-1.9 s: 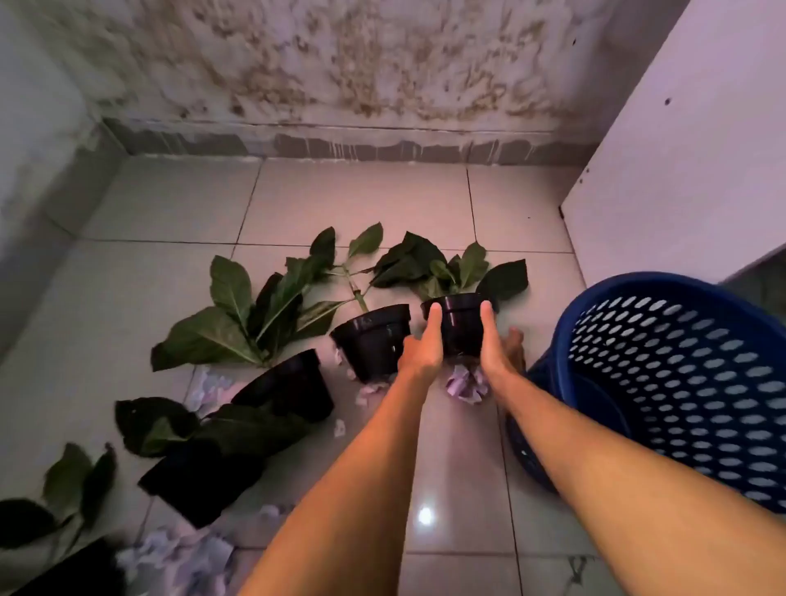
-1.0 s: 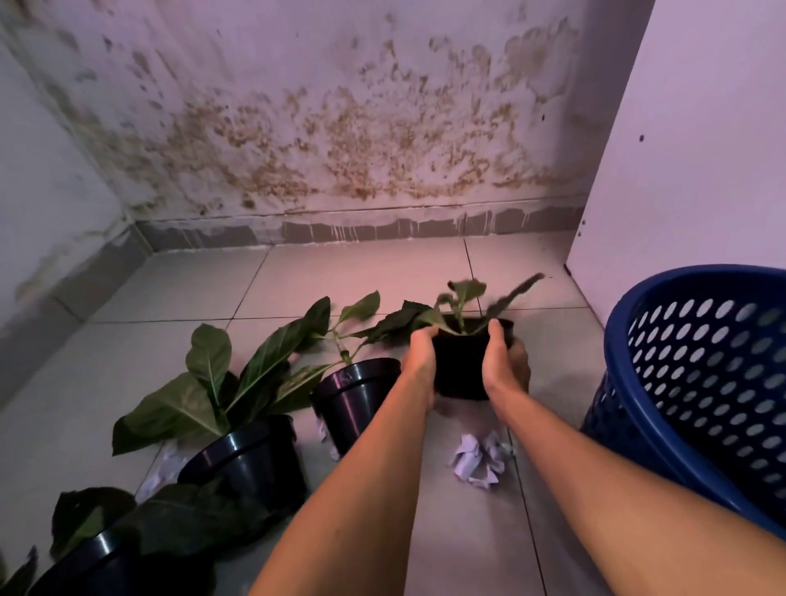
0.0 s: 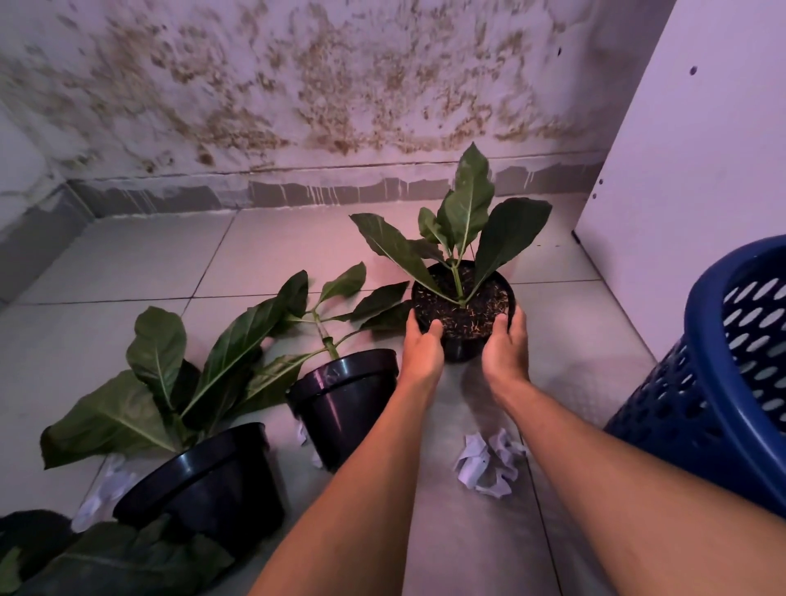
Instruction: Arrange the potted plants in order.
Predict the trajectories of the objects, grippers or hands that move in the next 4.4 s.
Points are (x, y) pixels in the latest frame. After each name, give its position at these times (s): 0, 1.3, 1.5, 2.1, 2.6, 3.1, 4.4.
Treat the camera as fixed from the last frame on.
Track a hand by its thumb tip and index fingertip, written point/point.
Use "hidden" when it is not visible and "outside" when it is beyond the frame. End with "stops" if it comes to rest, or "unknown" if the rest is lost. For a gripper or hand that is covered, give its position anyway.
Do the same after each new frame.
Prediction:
tall-stemmed plant in black pot: (344, 391) (344, 391) (354, 399) (294, 291) (312, 322) (310, 322) (346, 315)
left hand: (443, 325)/(423, 306) (291, 365)/(326, 389) (305, 374)/(335, 386) (273, 351)/(271, 317) (284, 360)/(290, 336) (292, 363)/(273, 337) (348, 354)/(295, 346)
right hand: (505, 314)/(511, 301) (329, 335)/(371, 360) (333, 343)/(372, 365) (315, 334)/(334, 285) (323, 355)/(343, 320) (434, 335)/(444, 336) (430, 324)/(438, 336)

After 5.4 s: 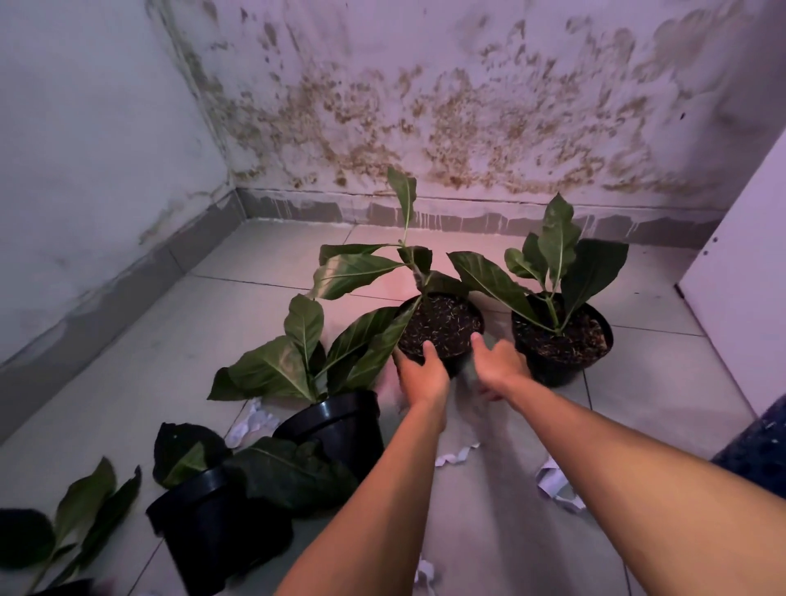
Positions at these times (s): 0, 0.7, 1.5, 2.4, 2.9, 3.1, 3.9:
large leafy plant in black pot: (329, 421) (328, 435) (296, 324) (303, 353) (310, 354) (312, 351) (303, 358)
left hand: (425, 344)/(397, 341) (285, 372)/(281, 393) (279, 370)/(264, 339) (287, 381)/(271, 364) (278, 372)/(282, 368) (284, 376)/(293, 363) (283, 375)/(289, 371)
right hand: (475, 333)/(489, 353) (320, 398)/(351, 449) (309, 352)/(331, 331) (315, 393)/(344, 361) (354, 367)/(346, 362) (397, 344)/(367, 357) (331, 336)/(342, 328)

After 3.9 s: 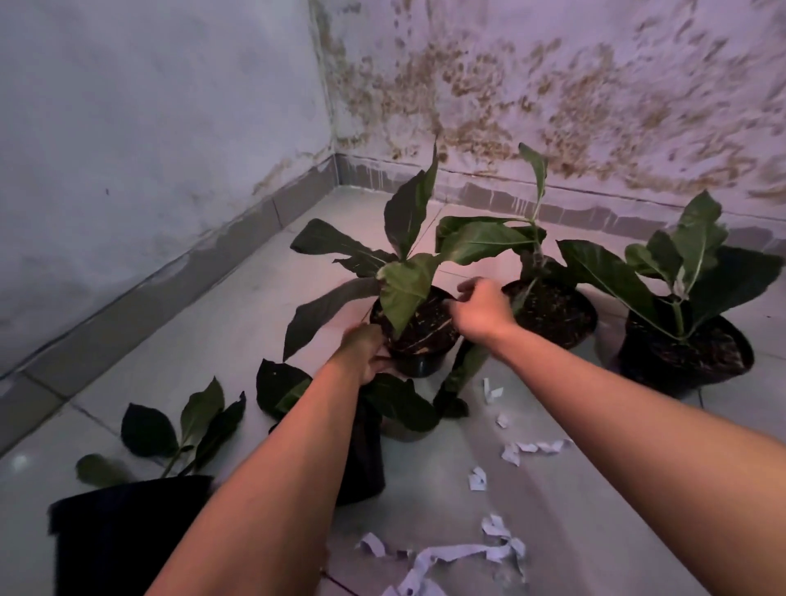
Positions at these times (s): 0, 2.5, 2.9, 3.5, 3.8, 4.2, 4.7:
short drooping plant in black pot: (354, 442) (271, 330) (280, 355) (290, 385) (292, 381) (290, 383) (276, 373)
left hand: (392, 333)/(394, 330) (271, 358)/(254, 342) (280, 385)/(264, 369) (283, 424)/(262, 399) (285, 418)/(265, 392) (282, 422)/(265, 396) (272, 412)/(263, 394)

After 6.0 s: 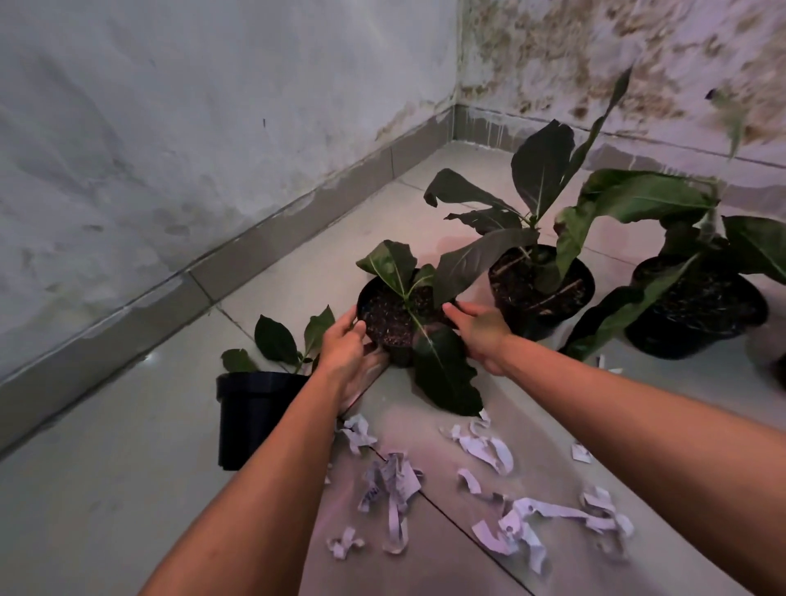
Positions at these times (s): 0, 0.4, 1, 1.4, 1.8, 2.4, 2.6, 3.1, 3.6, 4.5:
short drooping plant in black pot: (403, 315) (406, 308) (414, 302) (414, 302) (414, 302) (414, 302) (414, 302) (409, 307) (404, 304) (396, 316)
small slender plant in black pot: (258, 406) (258, 406) (258, 406) (258, 406) (245, 410) (260, 355) (271, 357) (269, 356) (271, 352) (273, 351)
left hand: (360, 329)/(366, 307) (366, 321)/(368, 304) (161, 217)/(139, 255) (201, 363)/(206, 429) (192, 374)/(233, 404) (220, 370)/(243, 364) (227, 374)/(245, 367) (301, 369)/(206, 351) (307, 369)/(220, 350) (336, 358)/(230, 340)
right hand: (441, 305)/(441, 305) (448, 300)/(445, 306) (299, 285)/(341, 315) (305, 339)/(349, 376) (273, 339)/(287, 379) (302, 314)/(274, 336) (305, 321)/(308, 331) (408, 314)/(482, 299) (368, 333)/(458, 288) (523, 318)/(535, 308)

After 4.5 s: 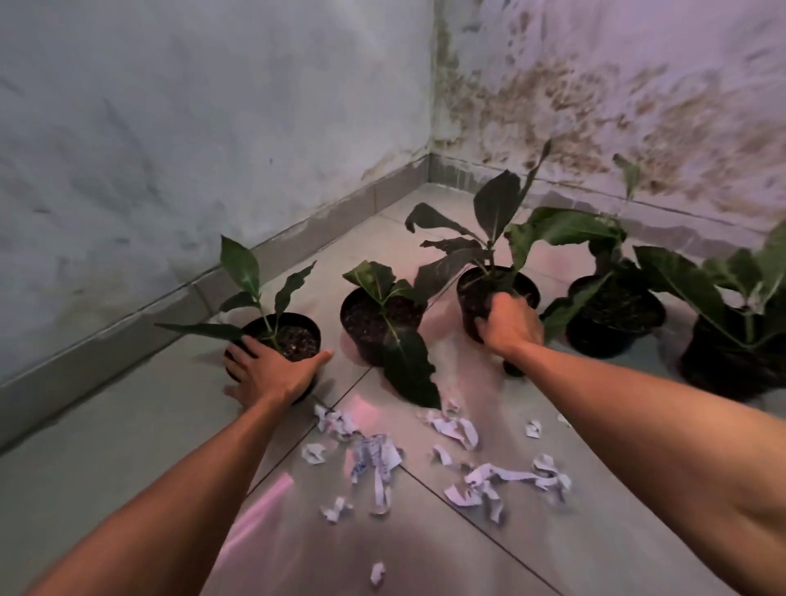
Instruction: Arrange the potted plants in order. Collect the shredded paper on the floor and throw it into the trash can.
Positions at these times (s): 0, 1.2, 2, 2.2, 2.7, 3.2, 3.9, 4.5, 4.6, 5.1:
left hand: (331, 349)/(239, 336) (339, 345)/(254, 324) (388, 326)/(353, 314) (372, 326)/(340, 309) (312, 370)/(224, 384) (312, 356)/(234, 362) (386, 565)/(307, 469) (414, 491)/(391, 394) (425, 483)/(407, 390) (495, 543)/(473, 445)
right hand: (483, 317)/(492, 311) (513, 311)/(526, 304) (599, 337)/(618, 346) (621, 359)/(635, 371) (753, 357)/outside (635, 358)/(648, 382) (719, 449)/(756, 445) (563, 387)/(570, 349) (542, 385)/(542, 347) (497, 504)/(466, 432)

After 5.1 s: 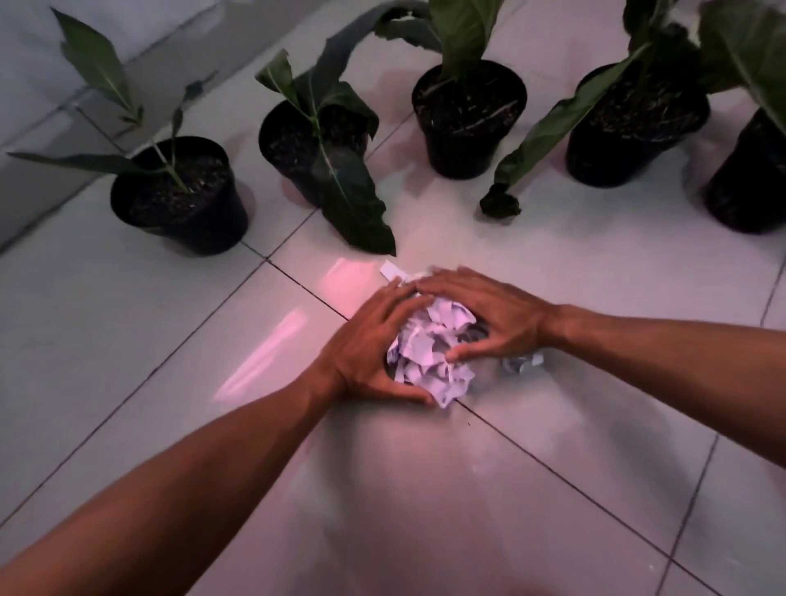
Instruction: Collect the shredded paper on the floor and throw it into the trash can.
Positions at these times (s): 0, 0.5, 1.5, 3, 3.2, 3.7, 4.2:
bunch of shredded white paper: (434, 347) (448, 355) (438, 328) (477, 277) (564, 214) hidden outside
left hand: (434, 389)/(423, 294) (398, 414)/(384, 289) (444, 321)/(432, 284) (482, 294)/(487, 278) (572, 238)/(602, 231) unknown
right hand: (438, 353)/(416, 280) (525, 420)/(512, 286) (447, 344)/(442, 286) (485, 301)/(474, 279) (574, 246)/(564, 219) unknown

